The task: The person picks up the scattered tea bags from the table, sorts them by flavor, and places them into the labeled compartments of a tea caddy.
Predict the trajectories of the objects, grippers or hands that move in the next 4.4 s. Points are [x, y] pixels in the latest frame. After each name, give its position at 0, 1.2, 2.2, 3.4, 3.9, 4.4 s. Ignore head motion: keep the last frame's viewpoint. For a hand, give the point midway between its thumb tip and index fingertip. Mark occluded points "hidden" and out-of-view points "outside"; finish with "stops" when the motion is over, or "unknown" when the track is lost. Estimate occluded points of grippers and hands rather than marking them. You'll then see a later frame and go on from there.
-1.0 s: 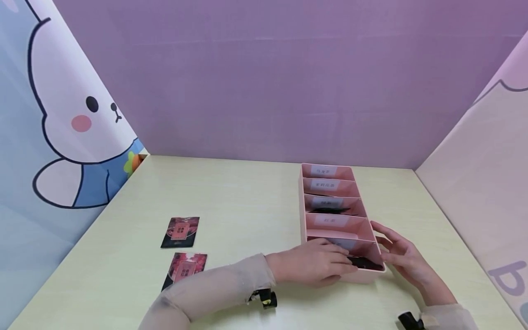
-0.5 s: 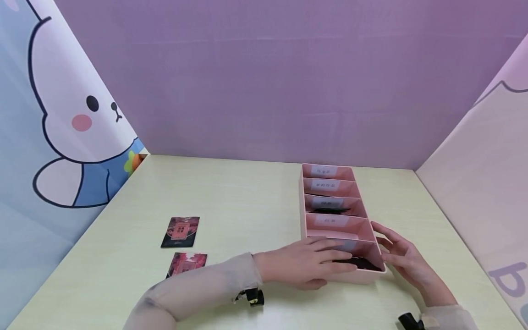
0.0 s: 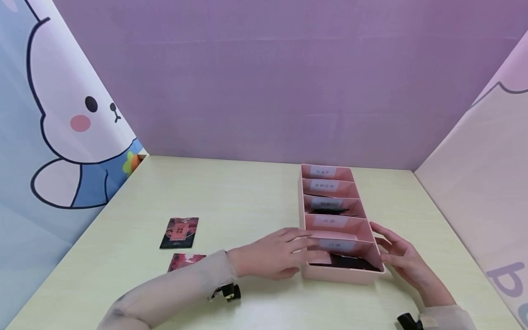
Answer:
pink and black tea bag: [179, 233] [179, 233] [179, 233] [177, 232] [178, 225] [187, 213]
left hand: [310, 263] [212, 203] [176, 223] [174, 230] [177, 219] [180, 206]

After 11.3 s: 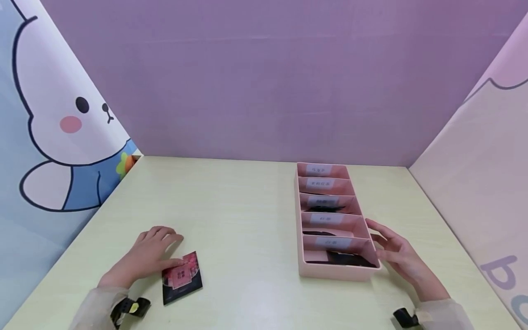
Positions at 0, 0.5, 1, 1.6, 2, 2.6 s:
pink and black tea bag: [182, 277] [180, 277] [182, 277] [180, 274] [187, 274] [213, 235]
left hand: [183, 252] [183, 259] [193, 255] [192, 262] [196, 253] [222, 218]

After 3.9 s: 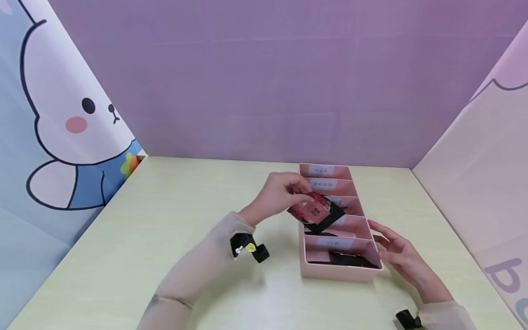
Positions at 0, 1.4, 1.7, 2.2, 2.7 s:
pink and black tea bag: [316, 212] [340, 243] [342, 246] hidden hidden
left hand: [311, 197] [348, 245] [351, 251] [355, 257] [332, 239]

